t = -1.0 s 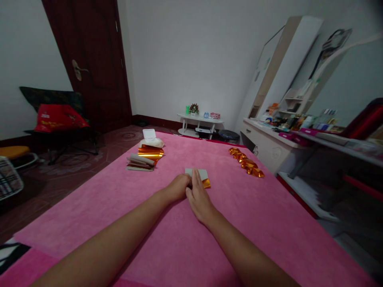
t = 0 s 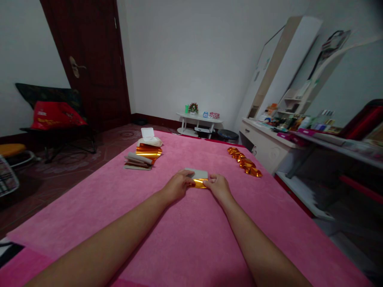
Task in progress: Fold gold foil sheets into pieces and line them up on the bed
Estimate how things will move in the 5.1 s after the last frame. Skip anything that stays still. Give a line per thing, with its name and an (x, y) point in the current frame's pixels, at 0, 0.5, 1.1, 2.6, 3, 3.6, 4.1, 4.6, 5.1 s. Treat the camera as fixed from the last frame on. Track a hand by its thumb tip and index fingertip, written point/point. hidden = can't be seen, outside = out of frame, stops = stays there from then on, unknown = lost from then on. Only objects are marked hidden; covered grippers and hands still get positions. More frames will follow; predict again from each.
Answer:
gold foil sheet with gray backing: (198, 179) (195, 176) (194, 169) (194, 169) (194, 170) (192, 171) (194, 170) (197, 172) (193, 171)
left hand: (192, 184)/(198, 184) (192, 181)/(183, 159) (193, 174)/(193, 171) (192, 175)/(191, 168) (194, 175)/(192, 170) (187, 165)/(192, 169) (194, 175)/(193, 170) (195, 173)/(194, 170) (201, 176)/(197, 173)

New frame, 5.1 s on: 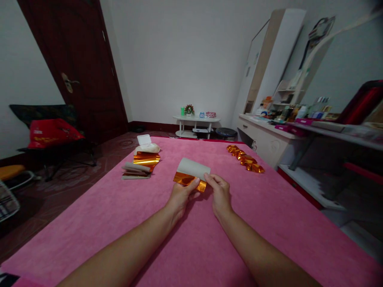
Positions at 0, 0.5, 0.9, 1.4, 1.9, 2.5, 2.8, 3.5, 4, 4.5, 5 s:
gold foil sheet with gray backing: (191, 175) (194, 175) (193, 175) (186, 170) (187, 170) (187, 170) (188, 171) (193, 170) (197, 171) (198, 169) (197, 179)
left hand: (200, 179)/(197, 176) (201, 180)/(198, 175) (202, 181)/(199, 176) (195, 176)/(193, 174) (195, 176)/(193, 174) (195, 176)/(193, 175) (195, 176)/(195, 176) (191, 173)/(191, 174) (190, 172)/(192, 175) (187, 170)/(188, 175) (186, 180)/(184, 186)
right hand: (207, 175)/(206, 182) (208, 176)/(208, 182) (208, 175)/(207, 181) (200, 179)/(201, 177) (200, 179)/(200, 180) (199, 179)/(199, 181) (200, 179)/(200, 181) (204, 177)/(204, 180) (208, 175)/(207, 179) (209, 175)/(209, 180) (207, 183)/(208, 187)

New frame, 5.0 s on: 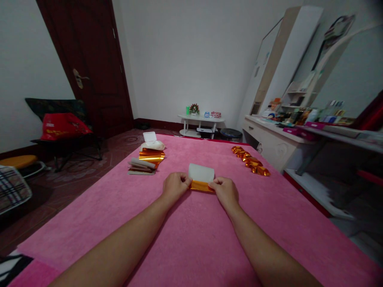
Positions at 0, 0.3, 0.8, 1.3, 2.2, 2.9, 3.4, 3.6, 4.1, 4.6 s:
left hand: (190, 179)/(188, 185) (190, 183)/(187, 184) (193, 185)/(196, 188) (196, 189)/(197, 188) (203, 192)/(196, 186) (194, 188)/(195, 187) (193, 180)/(193, 182) (192, 189)/(194, 187) (184, 188)/(194, 187) (188, 170)/(183, 162)
right hand: (211, 183)/(212, 187) (211, 188)/(211, 190) (211, 188)/(215, 182) (199, 190)/(197, 189) (212, 204)/(210, 205) (212, 200)/(210, 202) (168, 199)/(185, 176) (172, 208)/(191, 184) (212, 186)/(214, 179) (208, 178)/(213, 173)

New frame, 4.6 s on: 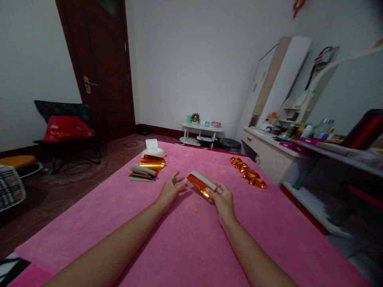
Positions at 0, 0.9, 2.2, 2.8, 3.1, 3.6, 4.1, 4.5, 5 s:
gold foil sheet with gray backing: (202, 184) (192, 176) (197, 183) (199, 185) (199, 184) (195, 183) (196, 187) (197, 190) (196, 195)
left hand: (188, 179)/(183, 171) (197, 188)/(196, 182) (190, 182)/(188, 177) (191, 184)/(190, 191) (188, 180)/(187, 193) (184, 176)/(186, 183) (187, 177)/(185, 187) (189, 185)/(185, 176) (194, 194)/(194, 184)
right hand: (207, 187)/(212, 183) (204, 188)/(203, 189) (212, 186)/(210, 181) (213, 185)/(211, 186) stops

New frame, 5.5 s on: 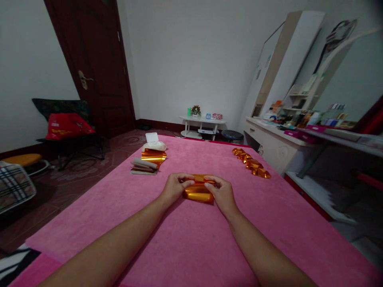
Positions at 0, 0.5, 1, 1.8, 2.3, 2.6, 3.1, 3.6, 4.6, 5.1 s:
left hand: (196, 182)/(195, 179) (195, 181)/(194, 179) (193, 179)/(193, 177) (193, 180)/(196, 180) (193, 179)/(193, 170) (194, 180)/(189, 163) (194, 181)/(192, 171) stops
right hand: (206, 183)/(204, 177) (207, 182)/(204, 180) (208, 182)/(206, 178) (211, 179)/(210, 176) (210, 180)/(209, 177) (210, 180)/(209, 179) (210, 181)/(209, 179) (210, 179)/(214, 179) (212, 178)/(213, 173) (213, 177)/(214, 174)

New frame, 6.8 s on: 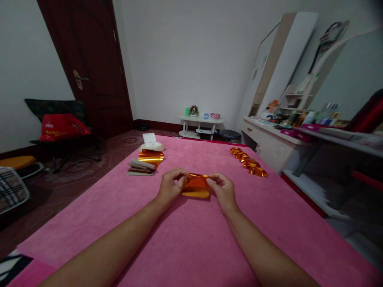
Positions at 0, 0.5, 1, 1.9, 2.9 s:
left hand: (185, 177)/(190, 178) (196, 184)/(200, 183) (197, 183)/(199, 185) stops
right hand: (208, 179)/(209, 178) (205, 182)/(205, 182) (201, 185)/(202, 180) (205, 180)/(207, 182) (202, 182)/(202, 178)

